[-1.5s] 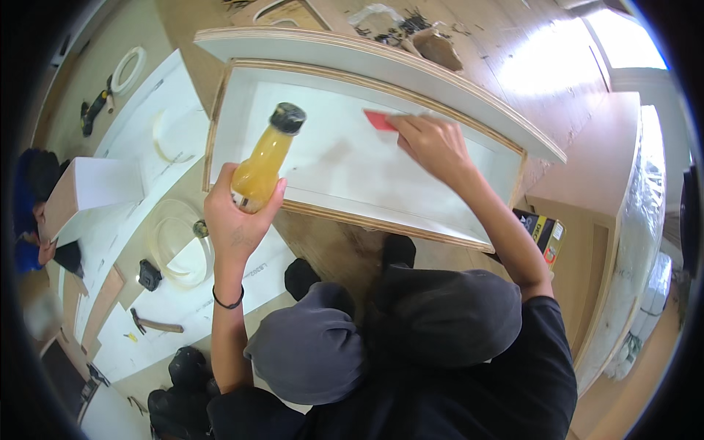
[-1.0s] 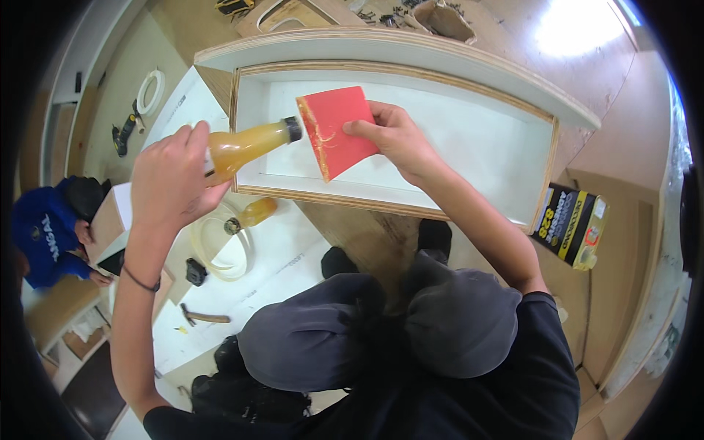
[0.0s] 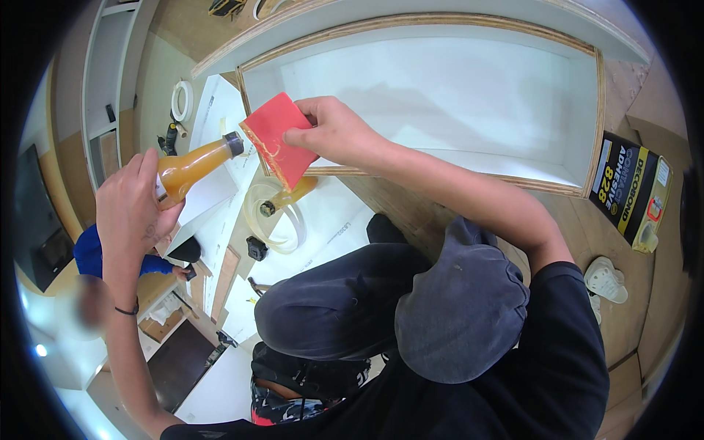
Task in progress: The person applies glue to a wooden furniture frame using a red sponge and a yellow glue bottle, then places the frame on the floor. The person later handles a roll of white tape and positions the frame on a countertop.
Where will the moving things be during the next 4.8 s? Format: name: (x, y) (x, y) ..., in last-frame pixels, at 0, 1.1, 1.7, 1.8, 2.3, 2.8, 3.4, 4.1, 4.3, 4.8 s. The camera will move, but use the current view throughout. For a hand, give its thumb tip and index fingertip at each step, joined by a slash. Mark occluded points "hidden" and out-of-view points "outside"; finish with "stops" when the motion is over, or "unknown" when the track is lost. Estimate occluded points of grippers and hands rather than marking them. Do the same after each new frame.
yellow glue bottle with black cap: (192, 167) (185, 161) (202, 177) (204, 180) (212, 191) (263, 217) (304, 227) (304, 222) (304, 222) (312, 219)
flat red glue spreader: hidden (279, 139) (277, 134) (278, 134) (279, 133) (321, 102) (352, 21) (371, 67) (372, 38) (408, 52)
left hand: (172, 196)/(154, 164) (169, 187)/(147, 167) (185, 202)/(164, 181) (188, 205)/(168, 182) (197, 217)/(172, 198) (238, 244)/(217, 221) (320, 234)/(302, 232) (320, 231)/(303, 225) (319, 232)/(304, 225) (327, 230)/(311, 221)

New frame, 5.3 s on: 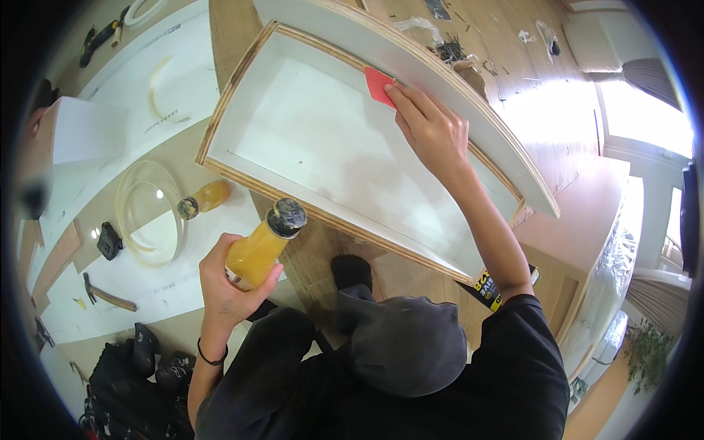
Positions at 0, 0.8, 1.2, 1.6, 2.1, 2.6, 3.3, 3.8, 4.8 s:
yellow glue bottle with black cap: (261, 247) (258, 261) (256, 254) (252, 248) (226, 199) (176, 190) (103, 194) (86, 203) (98, 200)
flat red glue spreader: (381, 87) (380, 88) (385, 93) (384, 108) (389, 127) (313, 166) (237, 193) (229, 202) (231, 182)
left hand: (276, 268)/(251, 249) (274, 278)/(248, 260) (271, 274)/(245, 257) (268, 266)/(241, 251) (234, 225)/(198, 213) (130, 236)/(110, 180) (72, 239)/(50, 178) (64, 238)/(38, 194) (74, 244)/(51, 175)
right hand: (404, 112)/(394, 92) (395, 116)/(385, 95) (400, 117)/(392, 100) (402, 125)/(392, 105) (393, 138)/(391, 120) (323, 168)/(323, 148) (250, 197)/(254, 179) (249, 207)/(253, 185) (245, 187)/(250, 166)

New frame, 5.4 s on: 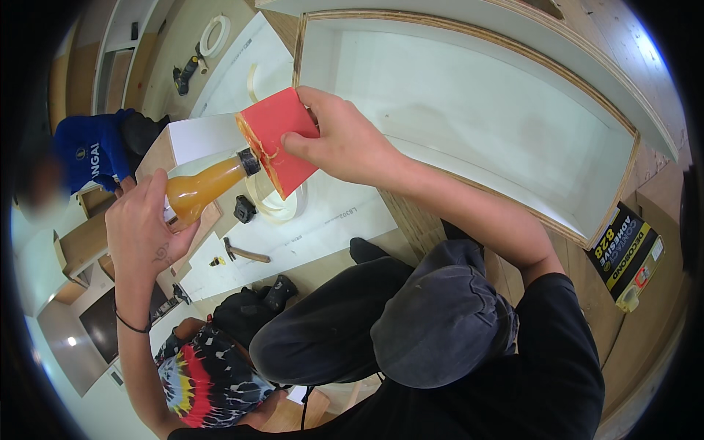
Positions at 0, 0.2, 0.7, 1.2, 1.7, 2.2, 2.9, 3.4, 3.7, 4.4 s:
yellow glue bottle with black cap: (205, 188) (207, 193) (216, 203) (222, 160) (251, 193) (266, 210) (282, 216) (289, 217) (293, 219) (296, 224)
flat red glue spreader: (279, 140) (279, 138) (281, 131) (360, 92) (332, 1) (343, 12) (362, 17) (312, 18) (320, 31) (328, 30)
left hand: (190, 213)/(163, 189) (191, 220)/(165, 193) (198, 232)/(172, 201) (225, 186)/(195, 179) (270, 206)/(256, 203) (284, 219)/(273, 218) (299, 226)/(288, 221) (304, 228)/(292, 224) (307, 229)/(294, 224) (310, 233)/(299, 227)
right hand: (286, 138)/(293, 123) (285, 139)/(298, 125) (287, 132)/(299, 117) (361, 76)/(357, 56) (347, 4)/outside (369, 15)/(346, 8) (378, 22)/(357, 15) (341, 20)/(317, 15) (345, 36)/(324, 32) (354, 37)/(332, 31)

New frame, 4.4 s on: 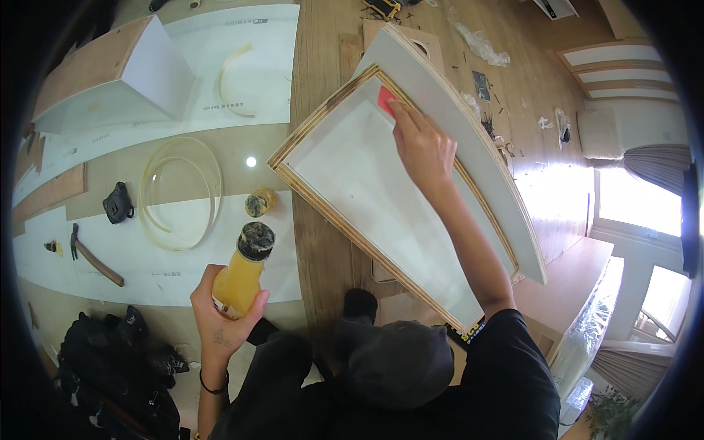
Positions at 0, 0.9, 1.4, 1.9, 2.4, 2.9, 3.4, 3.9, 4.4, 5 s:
yellow glue bottle with black cap: (241, 276) (249, 281) (255, 284) (250, 286) (265, 286) (321, 256) (400, 228) (392, 228) (332, 242) (410, 218)
flat red glue spreader: (388, 101) (362, 89) (377, 95) (416, 122) (443, 166) (472, 227) (487, 236) (470, 241) (463, 215) (500, 330)
left hand: (263, 293)/(241, 280) (269, 299)/(243, 283) (275, 302)/(248, 286) (272, 304)/(249, 289) (289, 307)/(264, 288) (340, 277)/(323, 253) (409, 258)/(396, 230) (397, 253)/(391, 219) (335, 267)/(333, 235) (404, 242)/(411, 214)
right hand: (399, 125)/(393, 107) (380, 107)/(369, 88) (390, 119)/(381, 103) (419, 147)/(418, 127) (446, 188)/(446, 170) (473, 243)/(476, 232) (484, 253)/(488, 238) (477, 255)/(478, 239) (461, 232)/(465, 216) (494, 335)/(504, 331)

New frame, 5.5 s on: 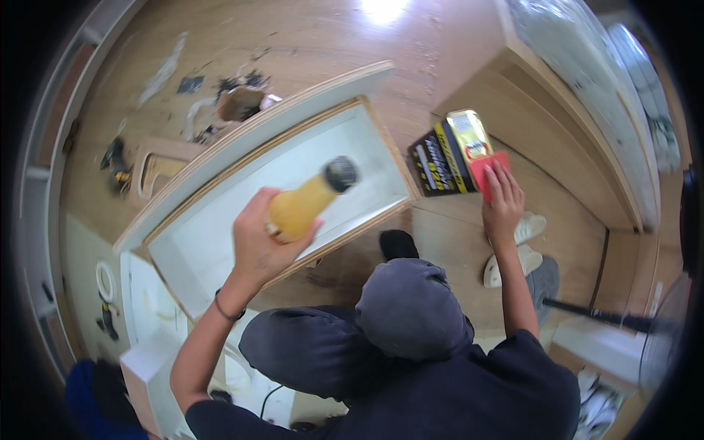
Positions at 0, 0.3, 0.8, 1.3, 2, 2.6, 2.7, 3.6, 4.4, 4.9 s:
yellow glue bottle with black cap: (305, 205) (343, 193) (423, 178) (483, 260) hidden hidden hidden hidden (465, 256) (465, 256)
left hand: (316, 221)/(289, 203) (351, 211)/(323, 191) (411, 213)/(395, 172) (301, 254)/(286, 227) (220, 281)/(214, 256) (171, 284)/(160, 282) (166, 266)/(148, 268) (166, 251)/(149, 243) (134, 281)/(116, 286) (134, 355)/(136, 355)
right hand: (493, 191)/(489, 168) (493, 195)/(496, 166) (402, 200)/(410, 157) (448, 242)/(455, 229) (410, 248)/(412, 237) (407, 242)/(407, 234) (404, 242)/(403, 234) (388, 245)/(384, 241) (376, 257)/(373, 251) (327, 254)/(337, 247)

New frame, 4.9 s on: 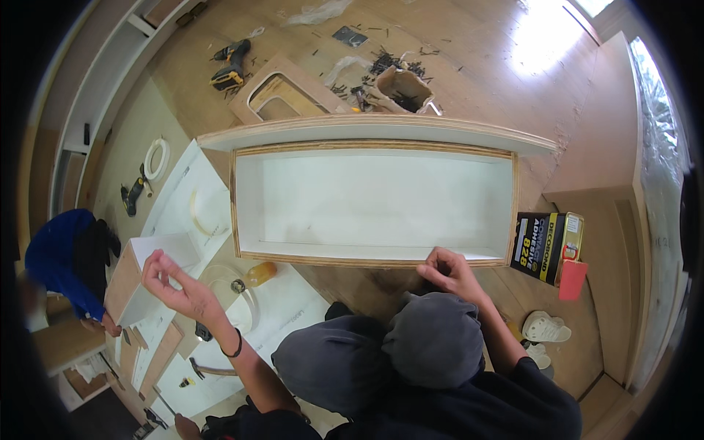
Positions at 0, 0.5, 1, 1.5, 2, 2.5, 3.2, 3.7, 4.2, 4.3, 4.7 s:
white drawer-like wooden frame: (374, 200) (374, 200) (374, 200) (371, 201) (371, 195) (380, 160) (451, 26) (482, 39) (487, 57) (486, 59) (483, 65)
left hand: (162, 259)/(163, 259) (218, 250)/(176, 241) (318, 283)/(305, 239) (325, 265)/(335, 240) (327, 267)/(336, 256) (339, 238)/(351, 225) (362, 42)/(381, 36) (427, 32)/(439, 33) (448, 52)/(454, 53) (448, 53)/(454, 54) (446, 59)/(452, 60)
right hand: (420, 269)/(429, 267) (443, 138)/(447, 83) (424, 136)/(407, 102) (419, 138)/(401, 110) (421, 132)/(406, 109) (422, 94)/(399, 68) outside (540, 23)/(542, 7) (543, 45)/(547, 32) (543, 46)/(546, 32) (538, 53)/(541, 39)

